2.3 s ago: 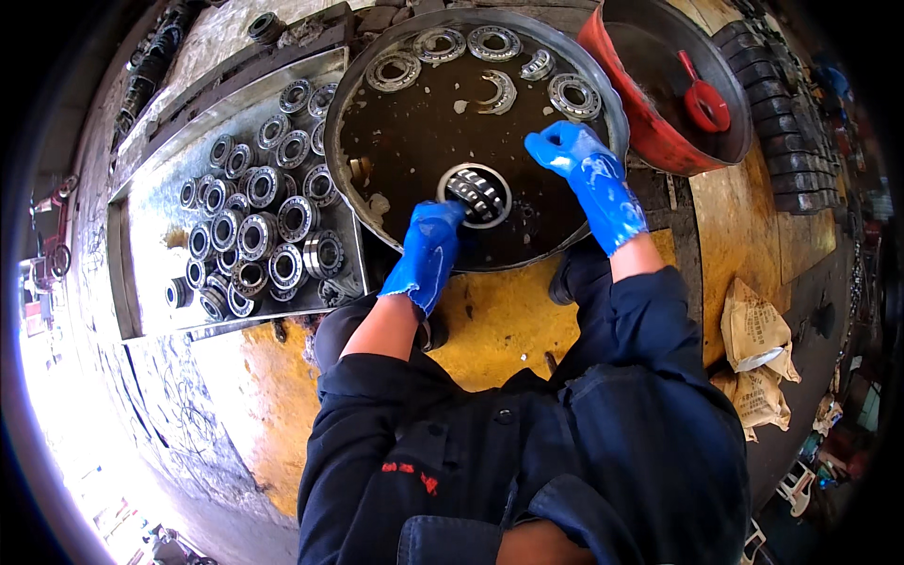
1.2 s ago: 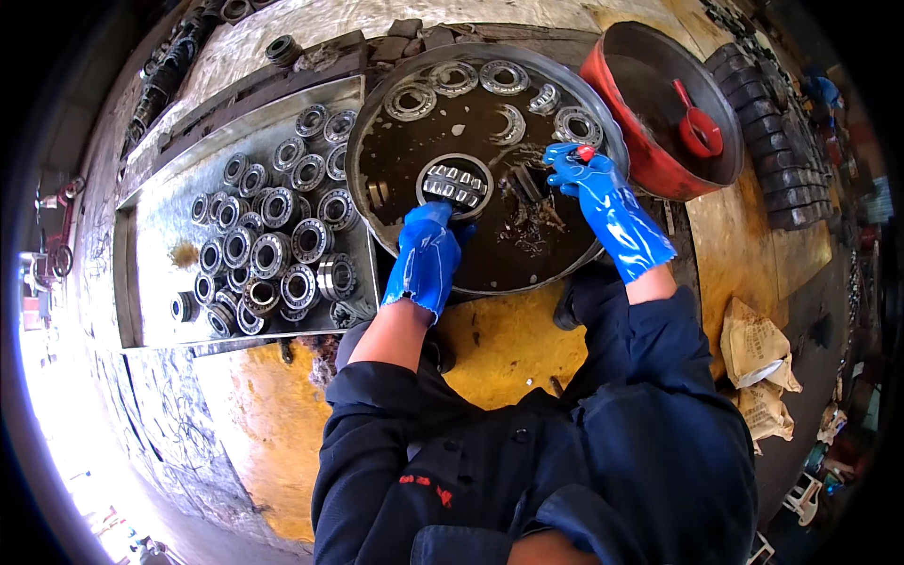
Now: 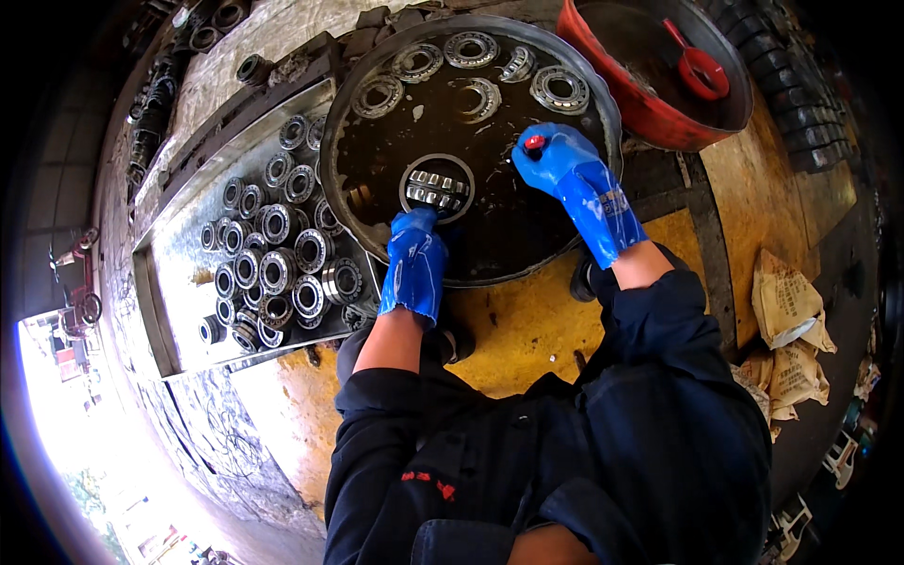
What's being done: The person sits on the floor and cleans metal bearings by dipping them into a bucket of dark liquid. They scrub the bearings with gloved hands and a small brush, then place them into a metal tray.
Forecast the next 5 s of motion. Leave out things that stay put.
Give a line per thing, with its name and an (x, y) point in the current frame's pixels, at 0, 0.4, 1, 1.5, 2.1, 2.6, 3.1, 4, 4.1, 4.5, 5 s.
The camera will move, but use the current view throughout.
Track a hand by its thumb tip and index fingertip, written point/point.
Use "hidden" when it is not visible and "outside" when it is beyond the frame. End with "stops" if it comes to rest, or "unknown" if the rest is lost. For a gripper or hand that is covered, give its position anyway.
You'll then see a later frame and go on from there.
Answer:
large steel roller bearing: (436, 189) (432, 172) (426, 178) (437, 171) (419, 195) (418, 200) (415, 198) (464, 197) (470, 200) (485, 172) (451, 194)
small brush with red-tipped black handle: (531, 147) (539, 139) (543, 137) (553, 130) (545, 124) (530, 135) (507, 139) (596, 148) stops
left hand: (449, 213)/(448, 199) (423, 183)/(418, 174) (424, 185)/(408, 180) (432, 188)/(410, 169) (435, 183)/(466, 185) (447, 195)/(458, 204) (446, 199)/(459, 192) (455, 205)/(456, 194) (453, 205)/(453, 196) (412, 163)/(436, 173) (417, 168)/(445, 161)
right hand: (519, 149)/(524, 142) (531, 135)/(534, 141) (533, 141)/(532, 137) (546, 129)/(542, 125) (537, 126)/(533, 122) (513, 136)/(507, 131) (492, 130)/(484, 120) (480, 159)/(487, 159) (483, 173)/(498, 171) (516, 162)/(520, 169) (486, 167)/(489, 174)

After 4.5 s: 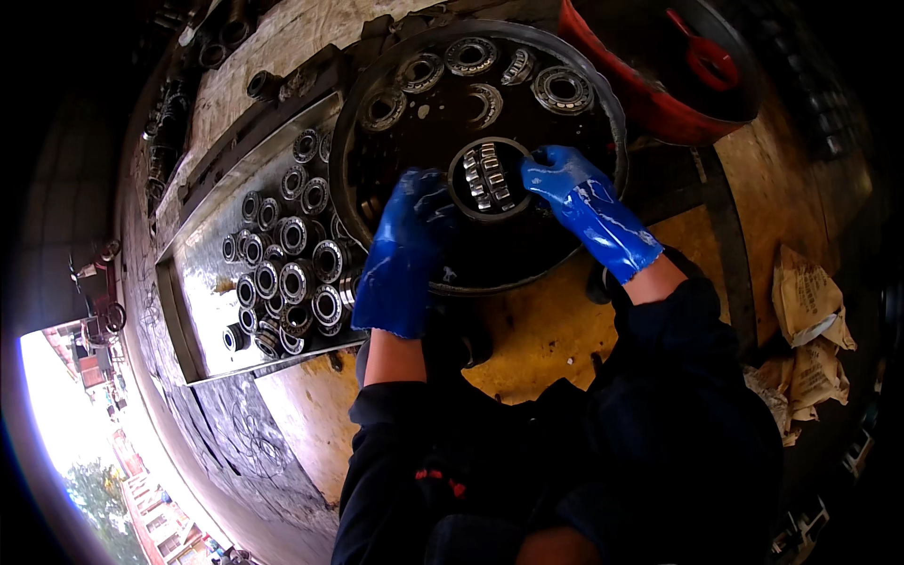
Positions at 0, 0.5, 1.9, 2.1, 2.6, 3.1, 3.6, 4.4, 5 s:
large steel roller bearing: (492, 178) (457, 202) (466, 204) (480, 198) (489, 205) (400, 203) hidden hidden hidden
left hand: (417, 172)/(444, 180) (423, 176)/(451, 168) (448, 194)/(446, 179) (452, 194)/(459, 184) (469, 200)/(485, 193) (406, 231)/(403, 199) (304, 235)/(313, 203) (319, 192)/(337, 166) (320, 193)/(337, 170)
right hand: (521, 166)/(528, 173) (490, 174)/(495, 180) (510, 158)/(517, 157) (523, 139)/(523, 148) (501, 162)/(514, 172) (493, 159)/(493, 172) (494, 210)/(509, 197) (517, 181)/(525, 159) (519, 176)/(528, 168)

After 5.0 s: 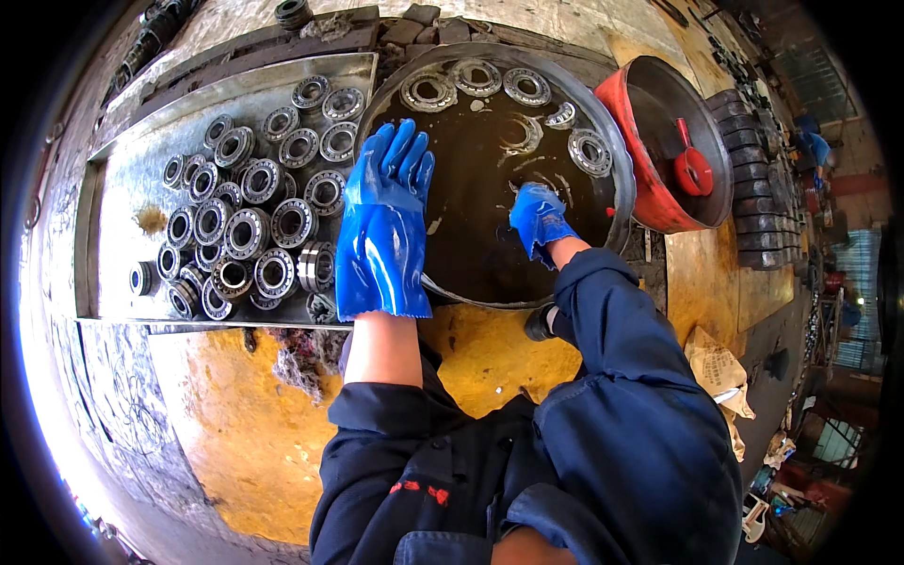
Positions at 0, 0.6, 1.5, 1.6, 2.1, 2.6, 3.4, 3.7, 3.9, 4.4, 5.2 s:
left hand: (372, 142)/(390, 128) (391, 142)/(410, 127) (391, 142)/(413, 129) (398, 138)/(417, 128) (384, 139)/(407, 121) (384, 129)/(409, 116) (397, 132)/(422, 118) (398, 134)/(424, 118) (398, 135)/(421, 117) (404, 135)/(424, 120) (396, 138)/(420, 121)
right hand: (515, 209)/(523, 204) (525, 214)/(531, 211) (511, 213)/(510, 209) (508, 216)/(506, 211) (526, 226)/(534, 222) (509, 248)/(528, 239) (511, 249)/(525, 233) (513, 246)/(517, 241) (518, 243)/(531, 225) (526, 252)/(534, 238) (512, 251)/(524, 241)

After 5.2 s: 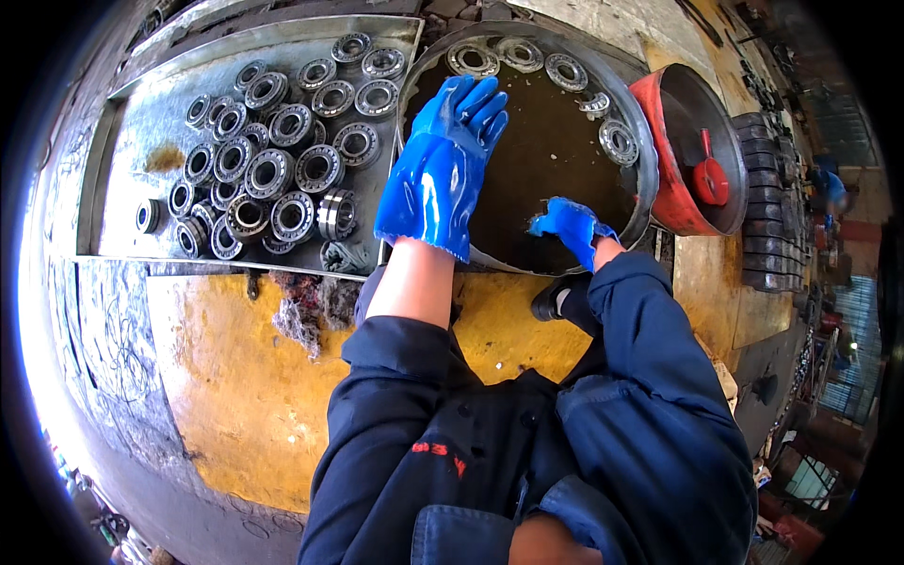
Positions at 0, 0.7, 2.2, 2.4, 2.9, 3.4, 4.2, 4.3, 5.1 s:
left hand: (449, 87)/(472, 78) (460, 86)/(486, 79) (447, 84)/(475, 73) (454, 83)/(476, 71) (463, 77)/(493, 69) (463, 84)/(487, 71) stops
right hand: (533, 224)/(544, 217) (546, 231)/(549, 225) (558, 236)/(565, 226) (562, 237)/(563, 228) (566, 242)/(562, 232) (557, 240)/(560, 231) (553, 235)/(560, 224) (554, 238)/(561, 226) (561, 231)/(566, 224)

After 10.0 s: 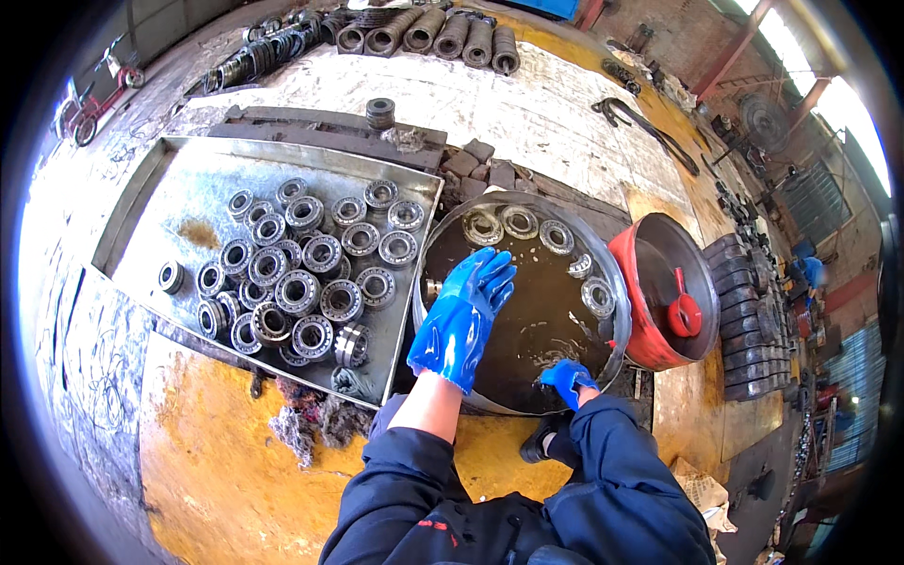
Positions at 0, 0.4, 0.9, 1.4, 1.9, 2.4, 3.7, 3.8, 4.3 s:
right hand: (543, 381)/(550, 374) (540, 383)/(545, 374) (543, 381)/(547, 374) (538, 377)/(545, 373) (536, 374)/(545, 369) (529, 373)/(532, 373) (523, 379)/(525, 371) (526, 378)/(530, 372) (537, 376)/(541, 372)

